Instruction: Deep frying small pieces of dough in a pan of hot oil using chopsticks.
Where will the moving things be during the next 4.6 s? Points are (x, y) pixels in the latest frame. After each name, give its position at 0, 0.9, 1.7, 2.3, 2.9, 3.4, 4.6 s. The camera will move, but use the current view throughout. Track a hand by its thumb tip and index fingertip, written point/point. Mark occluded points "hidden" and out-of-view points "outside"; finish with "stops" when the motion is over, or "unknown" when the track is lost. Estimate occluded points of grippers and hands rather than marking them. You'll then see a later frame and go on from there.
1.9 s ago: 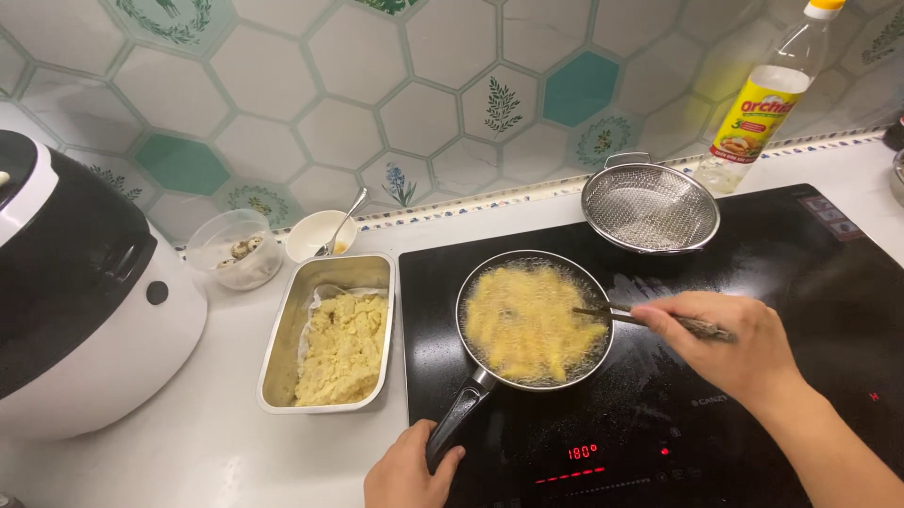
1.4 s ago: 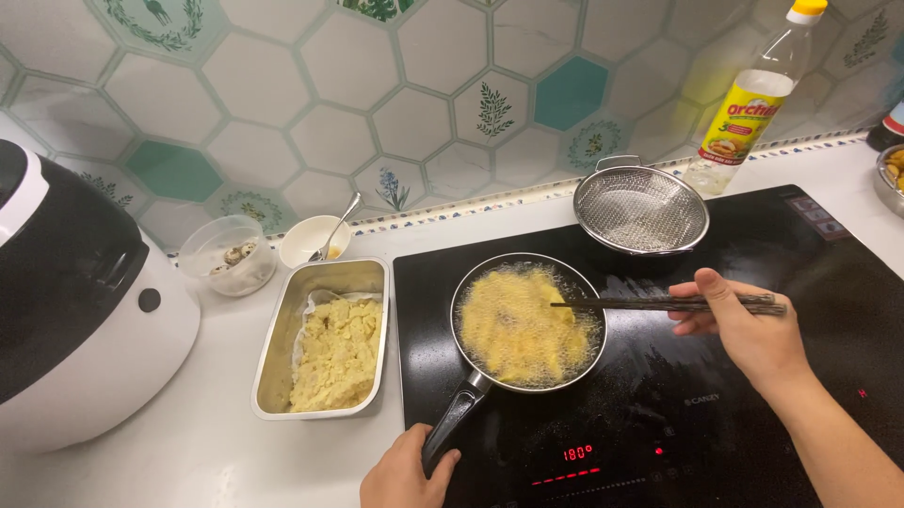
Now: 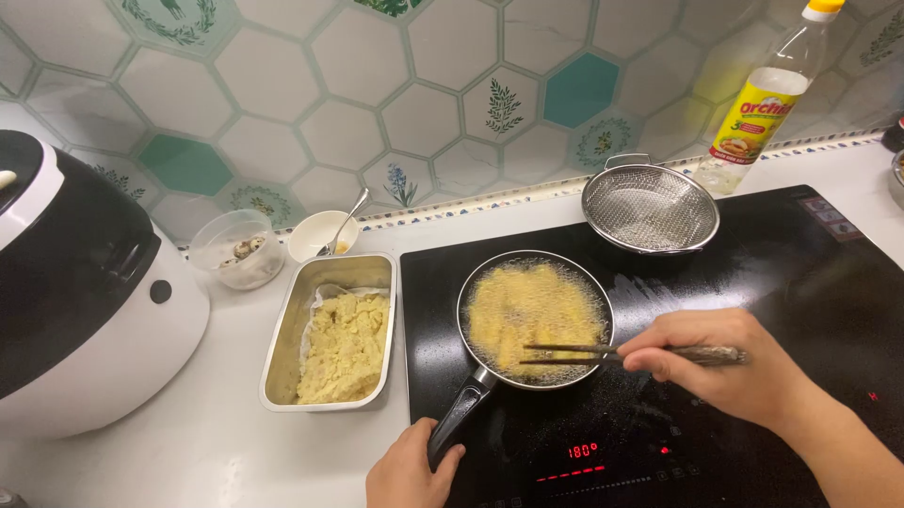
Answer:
dark wooden chopsticks: (633, 354) (598, 354) (584, 321) (610, 299) (616, 294) (622, 306) (681, 320)
right hand: (634, 362)/(625, 349) (593, 362)/(585, 343) (590, 323)/(578, 313) (645, 281)/(619, 284) (632, 282)/(617, 282) (628, 294)/(619, 299) (732, 283)/(696, 308)

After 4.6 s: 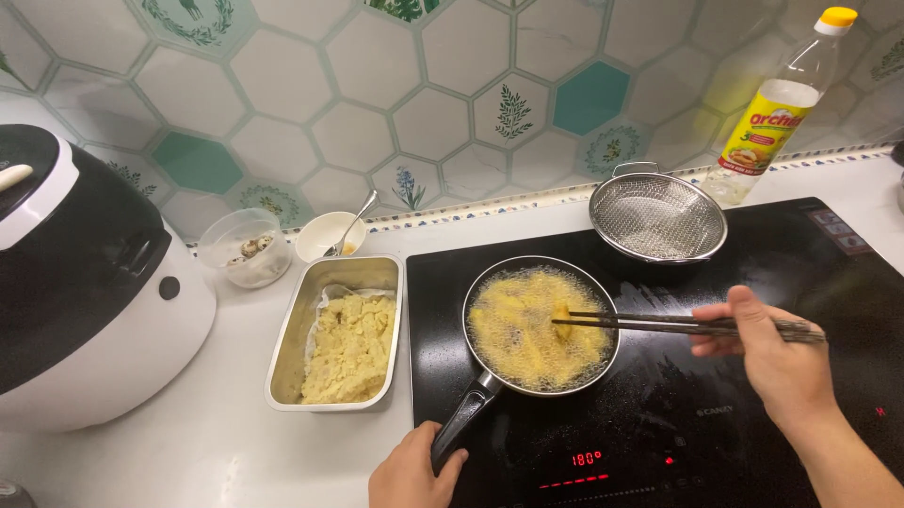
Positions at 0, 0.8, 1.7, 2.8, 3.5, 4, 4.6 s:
dark wooden chopsticks: (688, 326) (687, 326) (769, 220) (685, 328) (695, 340) (661, 315) (633, 271)
small golden fried dough piece: (561, 322) (553, 322) (667, 216) (636, 211) stops
right hand: (740, 290)/(703, 315) (770, 295)/(718, 323) (808, 198)/(780, 211) (715, 302)/(692, 314) (717, 310)/(699, 322) (676, 287)/(662, 302) (656, 245)/(645, 257)

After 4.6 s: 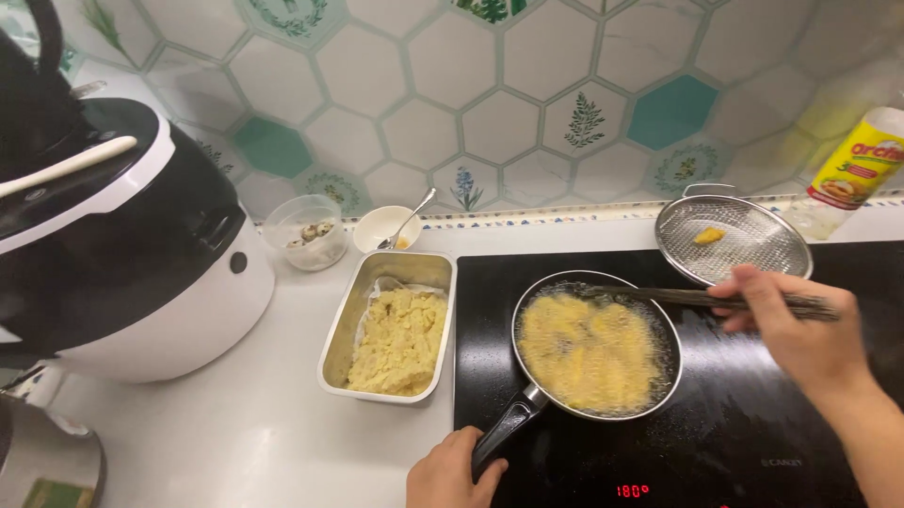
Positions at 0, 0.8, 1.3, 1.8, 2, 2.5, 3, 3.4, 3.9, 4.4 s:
dark wooden chopsticks: (709, 299) (458, 359) (689, 284) (687, 296) (690, 299) (734, 326) (756, 342) (751, 358) (720, 379) (740, 366)
pale dough piece: hidden (404, 372) (560, 267) (590, 292) (581, 292) hidden hidden hidden hidden hidden
right hand: (740, 275)/(724, 285) (443, 375)/(449, 371) (705, 267)/(691, 275) (689, 280)/(686, 286) (702, 293)/(690, 295) (746, 312)/(735, 315) (767, 314)/(759, 317) (762, 332)/(754, 339) (718, 369)/(717, 365) (801, 333)/(760, 357)

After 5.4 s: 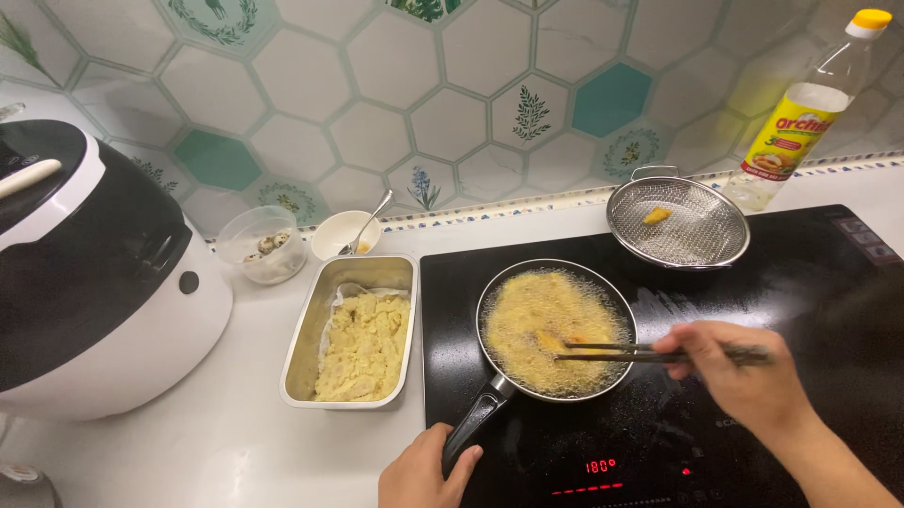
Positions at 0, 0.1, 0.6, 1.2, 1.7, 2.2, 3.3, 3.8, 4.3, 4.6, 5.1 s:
dark wooden chopsticks: (662, 353) (680, 338) (688, 338) (681, 359) (679, 350) (688, 343) (697, 342) (689, 348) (752, 252) (637, 316) (662, 341)
long golden fried dough piece: (554, 346) (552, 337) (557, 330) (555, 319) (536, 327) (544, 339) (551, 325) (547, 338) (659, 226) (650, 229) (650, 229)
right hand: (684, 332)/(666, 340) (730, 301)/(696, 329) (770, 306)/(722, 333) (729, 360)/(702, 369) (750, 321)/(700, 350) (726, 313)/(698, 330) (788, 311)/(735, 336) (772, 313)/(721, 343) (793, 226)/(758, 245) (657, 303)/(641, 314) (666, 314)/(660, 331)

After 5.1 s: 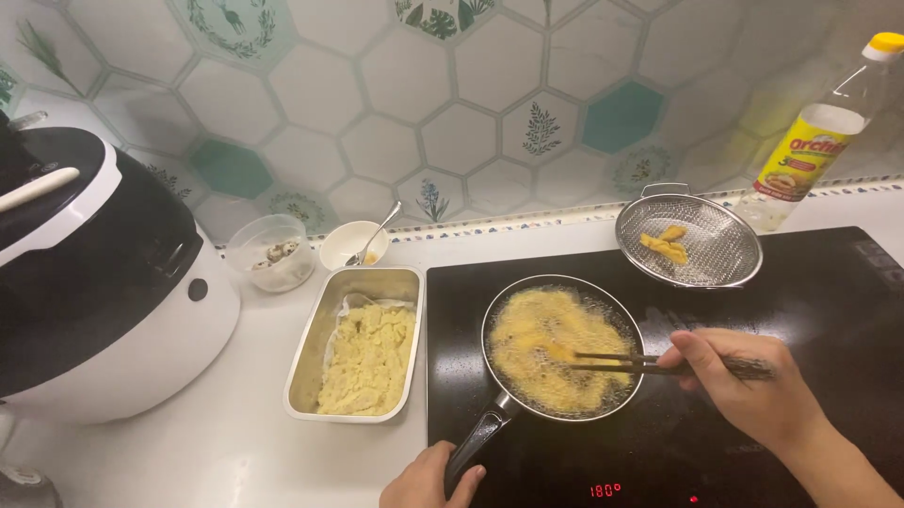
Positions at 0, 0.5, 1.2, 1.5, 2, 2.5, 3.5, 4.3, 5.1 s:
dark wooden chopsticks: (671, 365) (663, 362) (668, 325) (685, 314) (456, 328) (388, 301) (530, 262) (555, 288) (387, 289)
pale dough piece: hidden hidden hidden hidden hidden (332, 316) (426, 273) hidden hidden
right hand: (676, 338)/(669, 355) (685, 339)/(665, 351) (693, 306)/(678, 313) (720, 276)/(692, 305) (468, 316)/(458, 314) (385, 288)/(385, 289) (558, 233)/(539, 257) (579, 275)/(561, 277) (398, 255)/(398, 282)

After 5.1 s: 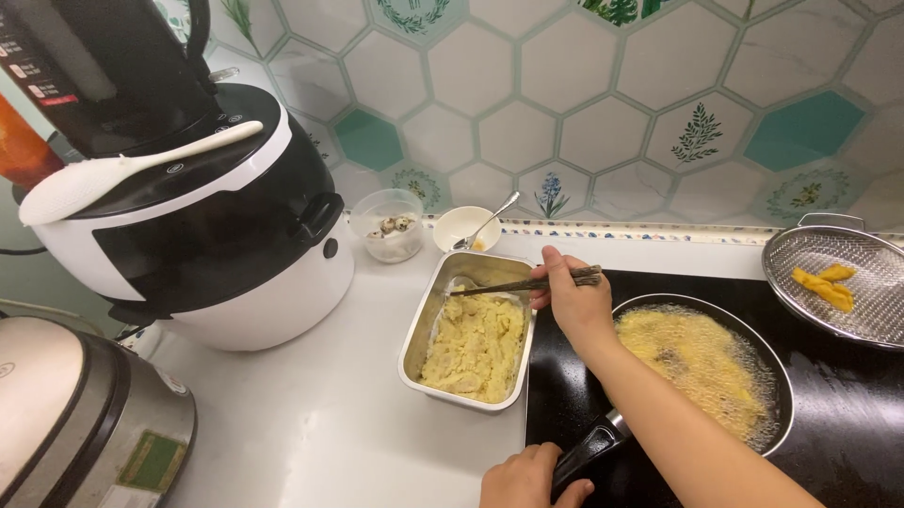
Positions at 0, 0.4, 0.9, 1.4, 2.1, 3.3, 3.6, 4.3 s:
dark wooden chopsticks: (525, 284) (656, 292) outside (847, 441) (895, 433) outside (903, 438) (862, 464)
pale dough piece: (455, 302) (536, 287) (774, 385) hidden hidden hidden hidden hidden
golden fried dough piece: hidden hidden hidden hidden (702, 378) (883, 323) stops
right hand: (546, 252)/(536, 278) (711, 260)/(672, 286) outside (852, 444)/(840, 423) outside outside outside (871, 467)/(857, 455)

